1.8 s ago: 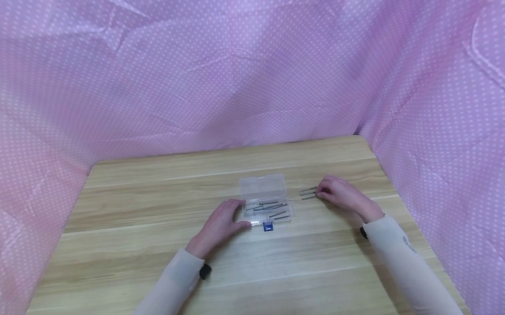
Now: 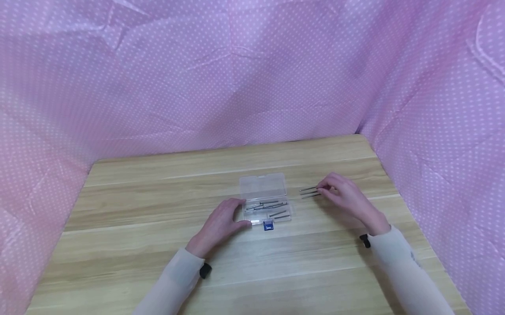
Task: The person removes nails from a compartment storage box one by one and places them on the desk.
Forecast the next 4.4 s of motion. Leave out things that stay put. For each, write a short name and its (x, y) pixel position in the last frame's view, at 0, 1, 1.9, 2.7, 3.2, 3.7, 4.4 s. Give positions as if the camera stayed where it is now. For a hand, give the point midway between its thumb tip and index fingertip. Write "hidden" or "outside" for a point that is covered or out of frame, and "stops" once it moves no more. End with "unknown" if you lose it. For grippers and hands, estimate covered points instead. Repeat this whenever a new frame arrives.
right hand: (319, 191) (300, 195) (281, 203) (275, 206) stops

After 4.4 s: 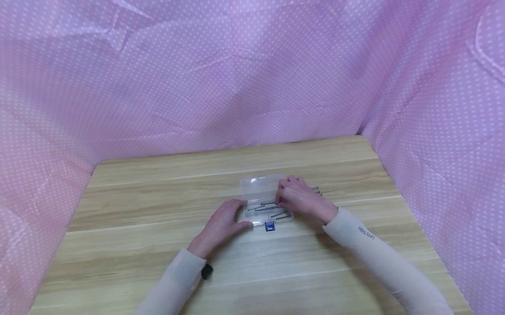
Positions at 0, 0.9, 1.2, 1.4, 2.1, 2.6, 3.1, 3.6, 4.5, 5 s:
steel nail: (277, 206) (275, 202) (276, 200) (278, 200) (290, 197) (298, 197) (305, 197) (310, 197) stops
right hand: (277, 208) (281, 205) (283, 204) (286, 203) (296, 200) (305, 199) (311, 199) (316, 200) stops

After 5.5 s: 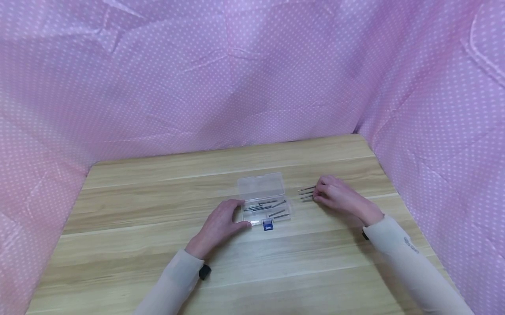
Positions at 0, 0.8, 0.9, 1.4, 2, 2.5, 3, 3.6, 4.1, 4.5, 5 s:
right hand: (316, 200) (315, 201) (315, 201) (314, 195) (303, 195) (285, 198) (271, 203) (265, 206) stops

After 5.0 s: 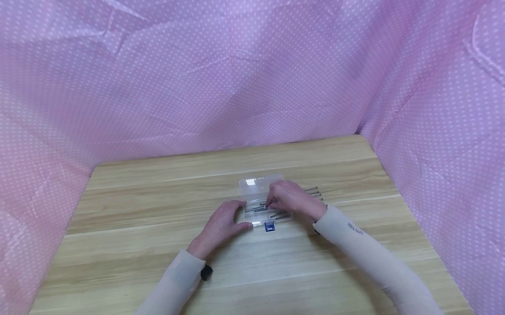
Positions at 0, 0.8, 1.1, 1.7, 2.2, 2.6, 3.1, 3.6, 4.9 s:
steel nail: (263, 207) (263, 207) (263, 206) (263, 203) (265, 202) (268, 200) (276, 198) (287, 195) (312, 195)
right hand: (267, 210) (266, 210) (266, 210) (267, 207) (271, 205) (275, 203) (283, 200) (295, 196) (319, 196)

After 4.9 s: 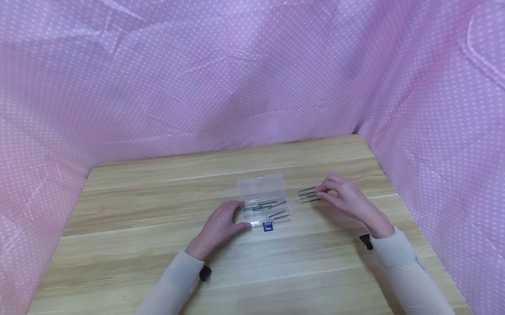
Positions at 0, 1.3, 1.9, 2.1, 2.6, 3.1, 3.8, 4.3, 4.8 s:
steel nail: (310, 194) (313, 200) (313, 202) stops

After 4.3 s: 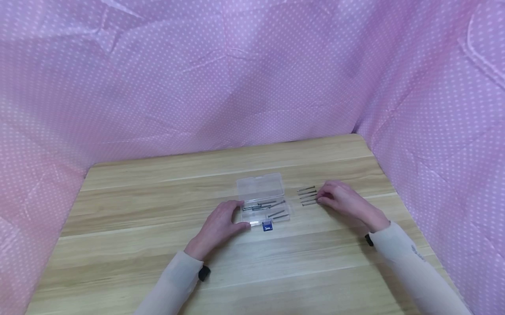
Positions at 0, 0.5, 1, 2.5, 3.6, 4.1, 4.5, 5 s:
right hand: (318, 202) (319, 198) (312, 198) (281, 203) (275, 206) stops

